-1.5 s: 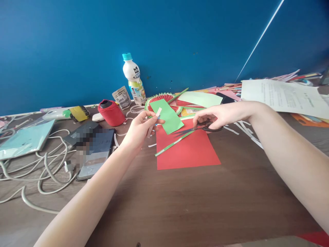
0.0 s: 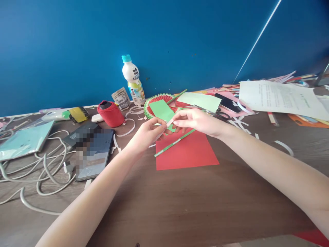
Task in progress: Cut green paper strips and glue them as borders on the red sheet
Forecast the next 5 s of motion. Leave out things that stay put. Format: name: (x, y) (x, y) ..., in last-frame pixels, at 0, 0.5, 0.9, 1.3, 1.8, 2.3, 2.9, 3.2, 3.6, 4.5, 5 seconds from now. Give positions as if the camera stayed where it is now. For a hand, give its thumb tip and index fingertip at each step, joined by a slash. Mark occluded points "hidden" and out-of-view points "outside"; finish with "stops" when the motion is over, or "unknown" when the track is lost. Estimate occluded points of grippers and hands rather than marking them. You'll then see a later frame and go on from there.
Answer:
small white tape piece: (170, 122) (172, 121) (173, 118) (185, 106) (186, 107) (184, 113) (181, 119) (189, 123) (189, 125) (183, 135) (183, 135)
left hand: (170, 125)/(166, 129) (170, 125)/(166, 129) (166, 123)/(163, 127) (154, 120)/(154, 120) (149, 125)/(147, 113) (146, 131)/(147, 124) (146, 130)/(150, 122) (164, 133)/(170, 128) (188, 157)/(190, 143) (183, 157)/(185, 145) (183, 157)/(185, 145)
right hand: (173, 125)/(172, 126) (174, 122)/(175, 124) (177, 117)/(178, 118) (187, 107)/(189, 108) (188, 108)/(189, 110) (186, 114)/(188, 115) (183, 119)/(184, 121) (190, 122)/(191, 126) (190, 124)/(191, 127) (183, 132)/(186, 135) (184, 133)/(188, 136)

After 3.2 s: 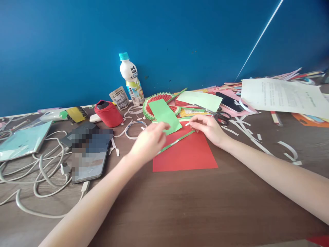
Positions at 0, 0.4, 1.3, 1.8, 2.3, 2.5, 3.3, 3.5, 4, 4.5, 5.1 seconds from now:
small white tape piece: (188, 123) (188, 126) (182, 135) stops
left hand: (162, 134)/(168, 129) (187, 159)/(188, 145) (181, 159)/(183, 146) stops
right hand: (189, 123)/(190, 126) (189, 124)/(190, 128) (182, 133)/(185, 136) (182, 134)/(187, 136) (183, 134)/(186, 136) (183, 134)/(186, 136) (181, 135)/(186, 136) (181, 135)/(187, 136) (182, 135)/(188, 136) (182, 135)/(188, 136) (185, 128)/(187, 129)

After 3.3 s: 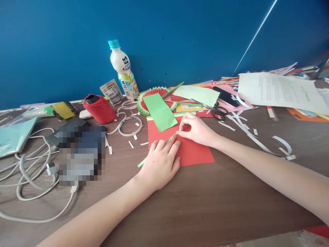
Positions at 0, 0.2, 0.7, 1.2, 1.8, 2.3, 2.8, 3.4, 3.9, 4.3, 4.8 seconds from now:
narrow green paper strip: (167, 141) (167, 141) (167, 141) (168, 141) (167, 142) (168, 142) (168, 141) (175, 141) (172, 140) stops
small white tape piece: (177, 132) (177, 132) (177, 132) (177, 132) (179, 131) (179, 131) (179, 132) hidden hidden hidden (182, 121)
left hand: (178, 156)/(179, 143) (178, 156)/(179, 143) (178, 156)/(179, 143) (177, 156)/(179, 143) (178, 156)/(179, 144) (178, 156)/(179, 143) (177, 156)/(178, 142) (175, 140)/(177, 146) (173, 139)/(175, 143) stops
right hand: (177, 132)/(182, 132) (177, 132)/(183, 132) (178, 131)/(184, 132) (178, 131)/(185, 132) (181, 124)/(183, 125) (182, 127)/(181, 127) (178, 125)/(182, 133) (176, 137)/(179, 140) (176, 138)/(175, 140) (177, 139)/(176, 142) (187, 119)/(186, 124)

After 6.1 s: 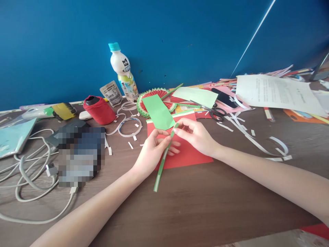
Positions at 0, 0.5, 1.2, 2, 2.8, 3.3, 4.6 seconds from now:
narrow green paper strip: (164, 155) (172, 138) (170, 140) (171, 141) (171, 141) (173, 141) (175, 134)
left hand: (173, 136)/(169, 137) (174, 140)/(175, 144) (175, 141)/(178, 140) (174, 144)/(179, 140) (175, 145)/(179, 139) (174, 144)/(179, 140) (174, 142)/(174, 140)
right hand: (175, 129)/(176, 132) (191, 110)/(188, 114) (176, 138)/(175, 140) (175, 140)/(172, 141) (175, 141)/(171, 141) (180, 133)/(177, 137) (177, 127)/(169, 130)

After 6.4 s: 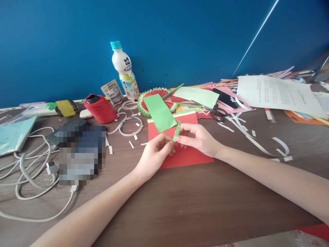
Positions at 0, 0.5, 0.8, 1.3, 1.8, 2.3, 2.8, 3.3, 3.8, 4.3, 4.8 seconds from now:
narrow green paper strip: (178, 129) (180, 127) (180, 128) (180, 128) (183, 125) (186, 118) (186, 127) (187, 133) (184, 141) (175, 141) (180, 152)
left hand: (175, 141)/(174, 147) (171, 141)/(169, 141) (172, 141)/(173, 144) (172, 141)/(173, 145) (168, 139)/(169, 143) (141, 128)/(139, 135) (142, 123)/(150, 122) (167, 144)/(167, 147) (161, 140)/(157, 144) (155, 143)/(153, 148) (157, 156)/(157, 156)
right hand: (175, 139)/(177, 141) (176, 134)/(179, 138) (174, 136)/(178, 141) (174, 138)/(177, 142) (181, 128)/(182, 132) (183, 124)/(182, 127) (177, 136)/(171, 136) (176, 143)/(168, 142) (177, 129)/(175, 138) (191, 142)/(187, 151) (204, 148)/(211, 149)

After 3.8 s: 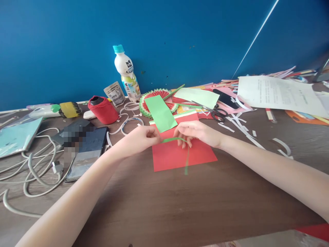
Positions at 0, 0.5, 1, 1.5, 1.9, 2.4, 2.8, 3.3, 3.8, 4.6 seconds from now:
narrow green paper strip: (184, 141) (176, 141) (180, 152) (186, 160) (185, 162) (186, 163) stops
left hand: (162, 140)/(158, 144) (156, 143)/(154, 148) (158, 155)/(158, 156) (161, 162)/(159, 165) (161, 164)/(158, 165) (162, 166)/(158, 168) (162, 169)/(160, 170) stops
right hand: (177, 129)/(176, 138) (191, 142)/(187, 150) (204, 148)/(211, 148) (211, 159)/(215, 159) (211, 161)/(214, 159) stops

